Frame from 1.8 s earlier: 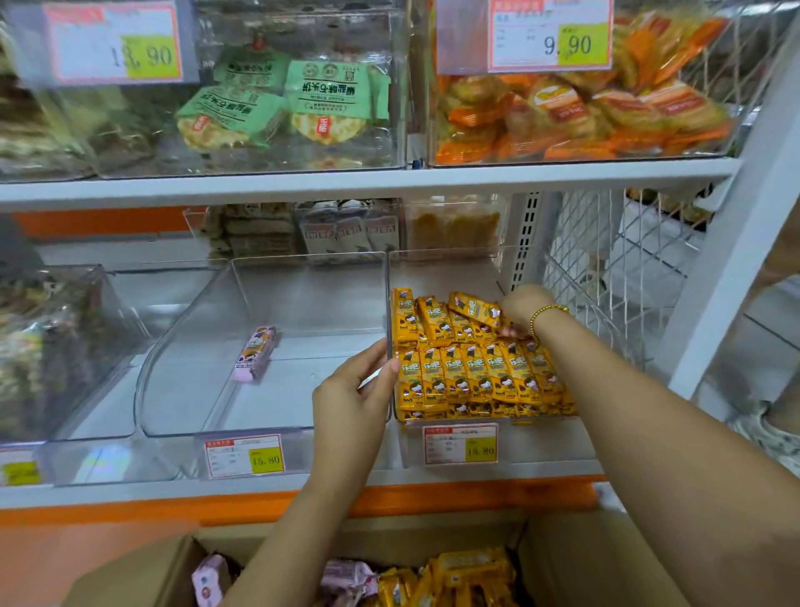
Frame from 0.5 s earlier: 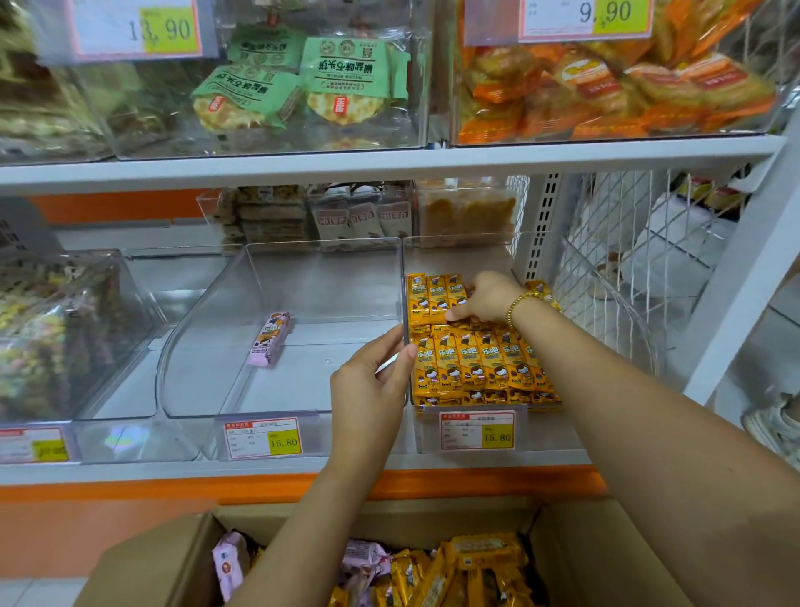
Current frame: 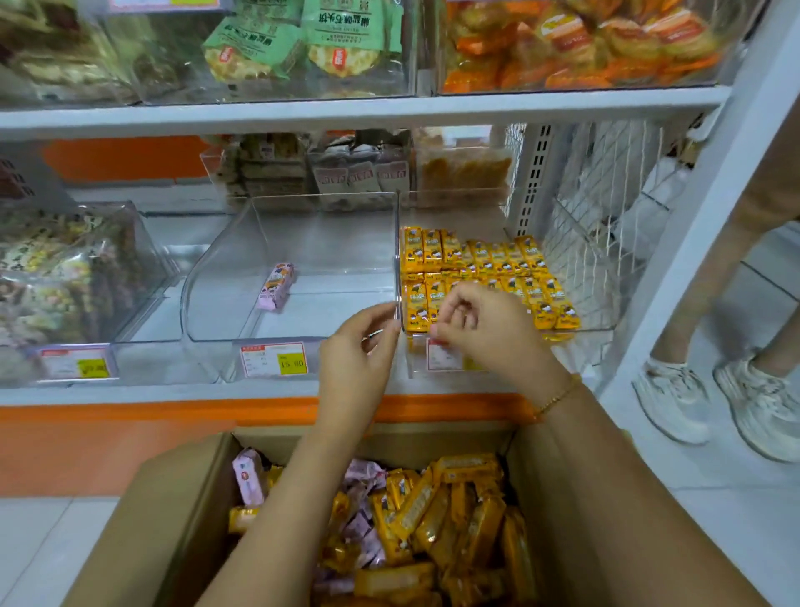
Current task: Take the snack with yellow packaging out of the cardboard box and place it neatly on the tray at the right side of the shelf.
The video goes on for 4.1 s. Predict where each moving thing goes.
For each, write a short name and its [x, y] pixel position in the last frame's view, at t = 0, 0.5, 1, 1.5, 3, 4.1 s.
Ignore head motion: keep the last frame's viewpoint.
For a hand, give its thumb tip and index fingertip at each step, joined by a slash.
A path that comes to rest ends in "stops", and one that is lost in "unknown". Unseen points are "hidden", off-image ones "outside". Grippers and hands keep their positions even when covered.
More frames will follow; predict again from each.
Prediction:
pair of yellow snack packets: hidden [407, 503] [428, 514] [453, 496] [489, 278] [475, 246]
left hand: [396, 321]/[399, 304] [354, 568]/[336, 536] [362, 548]/[349, 524] [374, 532]/[362, 518] [412, 295]/[412, 298] [413, 297]/[417, 285]
right hand: [432, 331]/[442, 327] [424, 562]/[396, 497] [435, 537]/[425, 492] [462, 517]/[454, 474] [509, 272]/[483, 246] [472, 271]/[489, 240]

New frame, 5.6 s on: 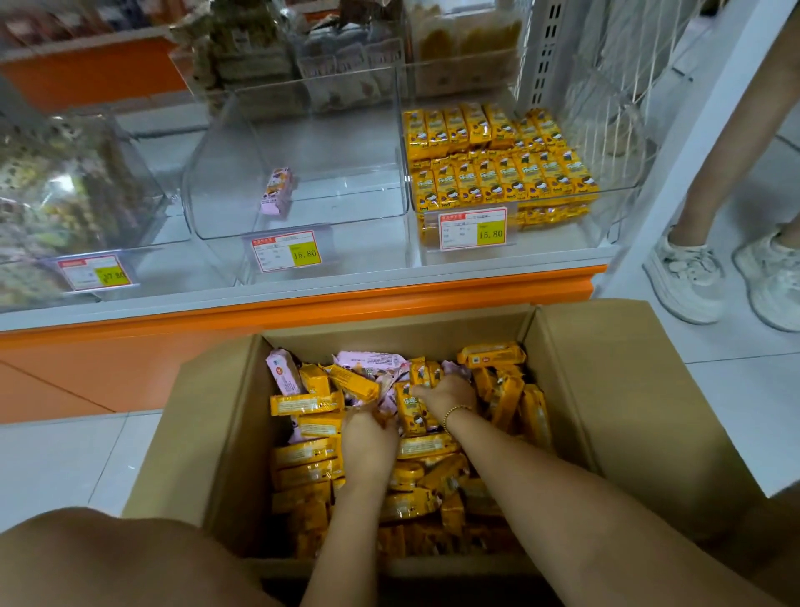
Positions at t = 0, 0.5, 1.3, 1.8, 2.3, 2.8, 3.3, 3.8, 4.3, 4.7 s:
pair of yellow snack packets: [419, 390] [409, 359] [511, 142] [525, 124] stops
yellow snack packet: hidden hidden hidden hidden hidden hidden [364, 419] [380, 414] [425, 321] [468, 170]
yellow snack packet: hidden hidden [435, 390] [435, 390] [435, 390] [435, 390] [433, 386] [428, 375] [464, 300] [533, 182]
left hand: [394, 413]/[384, 402] [409, 351]/[408, 364] [453, 114]/[420, 113] [426, 167]/[419, 141] [426, 166]/[416, 145] [371, 365]/[370, 364] [373, 418]/[379, 445] [383, 402]/[396, 413] [445, 327]/[450, 321] [477, 176]/[480, 178]
right hand: [412, 385]/[436, 394] [410, 389]/[411, 343] [519, 177]/[534, 114] [526, 116]/[546, 102] [539, 100]/[531, 102] [449, 343]/[460, 359] [436, 397]/[453, 398] [432, 377]/[435, 384] [497, 305]/[474, 278] [536, 226]/[568, 186]

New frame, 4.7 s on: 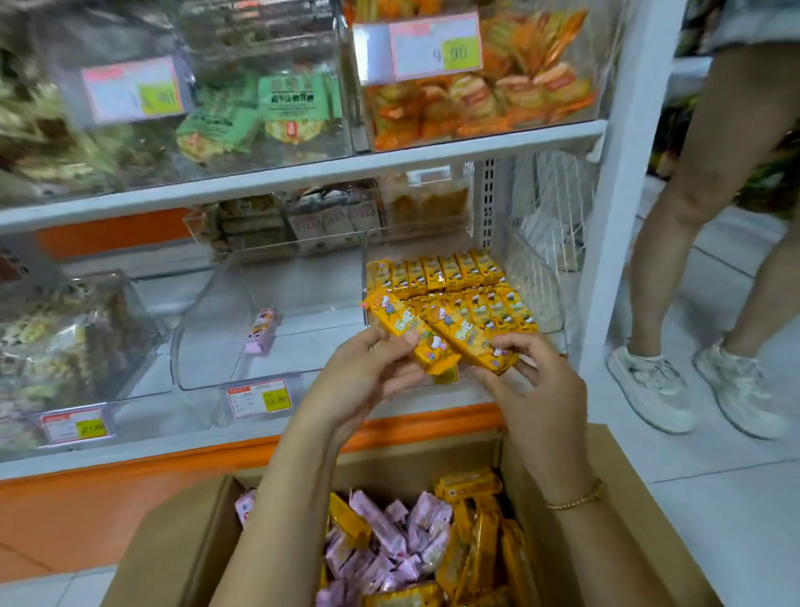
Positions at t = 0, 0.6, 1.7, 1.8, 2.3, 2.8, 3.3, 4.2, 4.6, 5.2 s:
yellow snack packet: [410, 332] [487, 341] [487, 341] [487, 341] [487, 341] [487, 341] [487, 341] [481, 354] [475, 347] [459, 353]
yellow snack packet: [468, 335] [520, 274] [497, 265] [498, 264] [491, 257] [499, 260] stops
left hand: [419, 335]/[422, 335] [453, 283]/[433, 284] [488, 281]/[483, 258] [489, 278]/[482, 257] [490, 276]/[482, 260] [515, 326]/[529, 312] [487, 357]/[533, 339] [473, 327]/[489, 352] [486, 320]/[474, 345] [496, 338]/[465, 356]
right hand: [474, 372]/[490, 344] [532, 293]/[534, 266] [509, 258]/[510, 256] [509, 266]/[516, 242] [499, 267]/[506, 235] [556, 300]/[546, 285] [574, 343]/[548, 325] [573, 342]/[548, 328] [573, 336]/[552, 341] [572, 340]/[552, 335]

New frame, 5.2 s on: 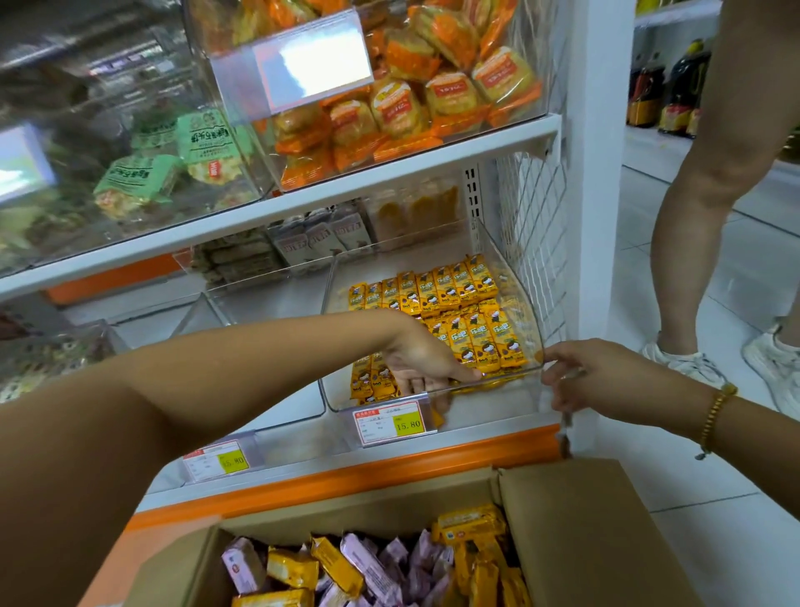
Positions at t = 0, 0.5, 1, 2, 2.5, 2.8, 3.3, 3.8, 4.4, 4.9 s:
yellow snack packet: [425, 403] [387, 389] [377, 358] [355, 366] [345, 363] stops
pair of yellow snack packets: hidden hidden hidden hidden hidden [276, 585] [278, 584] [288, 562] [329, 553] [325, 546]
left hand: [472, 378]/[444, 395] [381, 383]/[409, 397] [354, 355]/[392, 337] [319, 406]/[334, 375] [287, 493]/[288, 460] [258, 577]/[255, 553] outside outside/[264, 604] [327, 555]/[331, 546] [324, 546]/[338, 524]
right hand: [558, 378]/[531, 376] [546, 381]/[533, 374] [470, 352]/[477, 310] [353, 366]/[378, 358] [369, 364]/[363, 353] [334, 359]/[339, 359] [294, 602]/[294, 548] [277, 598]/[311, 557] [343, 560]/[325, 544] [339, 535]/[312, 517]

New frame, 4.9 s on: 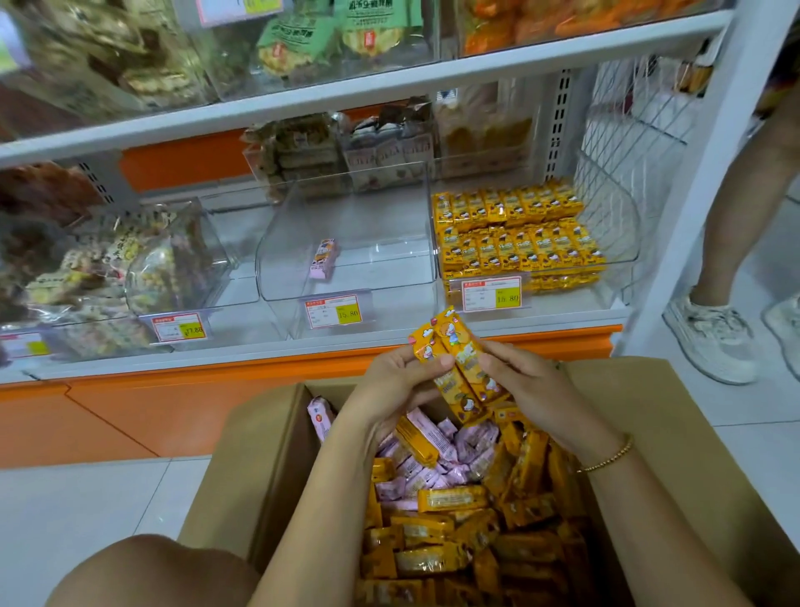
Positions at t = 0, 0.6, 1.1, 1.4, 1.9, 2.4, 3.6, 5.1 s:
pair of yellow snack packets: [456, 364] [509, 217] [479, 240] stops
yellow snack packet: hidden [380, 453] [380, 453] [380, 453] [367, 468] [375, 472] [358, 352] [531, 231]
yellow snack packet: [452, 498] [452, 498] [452, 498] [452, 498] [449, 493] [450, 482] [415, 352] [547, 225]
left hand: [455, 364]/[458, 356] [437, 245]/[419, 241] [451, 274]/[445, 251] [397, 341]/[402, 328] [346, 482]/[344, 454] [376, 487]/[369, 452] [372, 379]/[353, 341] [465, 273]/[455, 251]
right hand: [474, 353]/[456, 336] [499, 250]/[538, 205] [456, 258]/[477, 230] [461, 248]/[474, 253] [466, 497]/[466, 486] [465, 498]/[481, 490] [415, 386]/[433, 361] [528, 227]/[564, 219]

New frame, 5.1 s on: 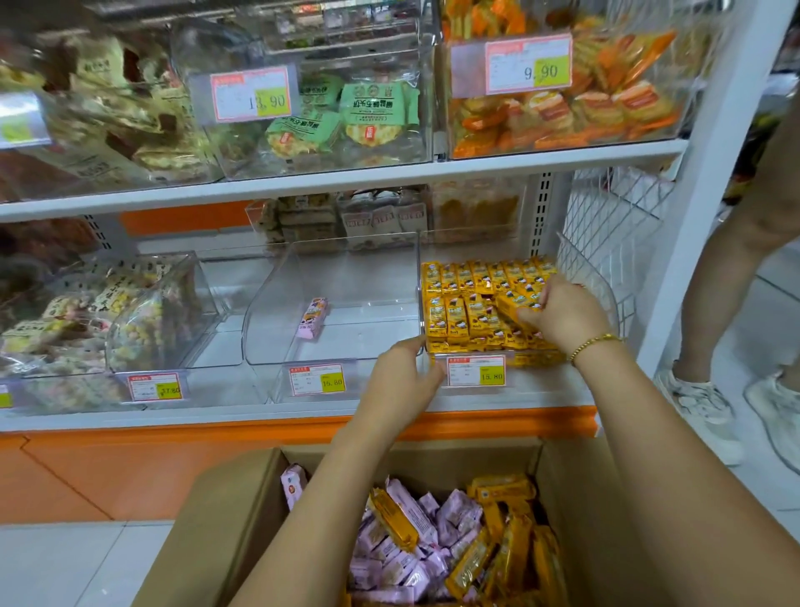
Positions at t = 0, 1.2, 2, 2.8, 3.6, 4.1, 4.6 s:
yellow snack packet: [514, 312] [495, 317] stops
yellow snack packet: [530, 304] [514, 314] stops
yellow snack packet: [394, 518] [394, 518] [394, 518] [400, 503] [440, 480] [448, 422] [545, 297]
yellow snack packet: hidden hidden [492, 507] [494, 537] [487, 435] [468, 402] [564, 287]
left hand: [449, 352]/[440, 328] [444, 381]/[431, 330] [379, 501]/[382, 505] [407, 506]/[402, 526] [445, 499]/[451, 489] [457, 441]/[460, 421] [491, 376]/[484, 338]
right hand: [511, 306]/[545, 300] [495, 339]/[506, 301] [486, 490]/[501, 500] [488, 528]/[503, 539] [490, 455]/[509, 438] [464, 456]/[476, 398] [546, 309]/[573, 281]

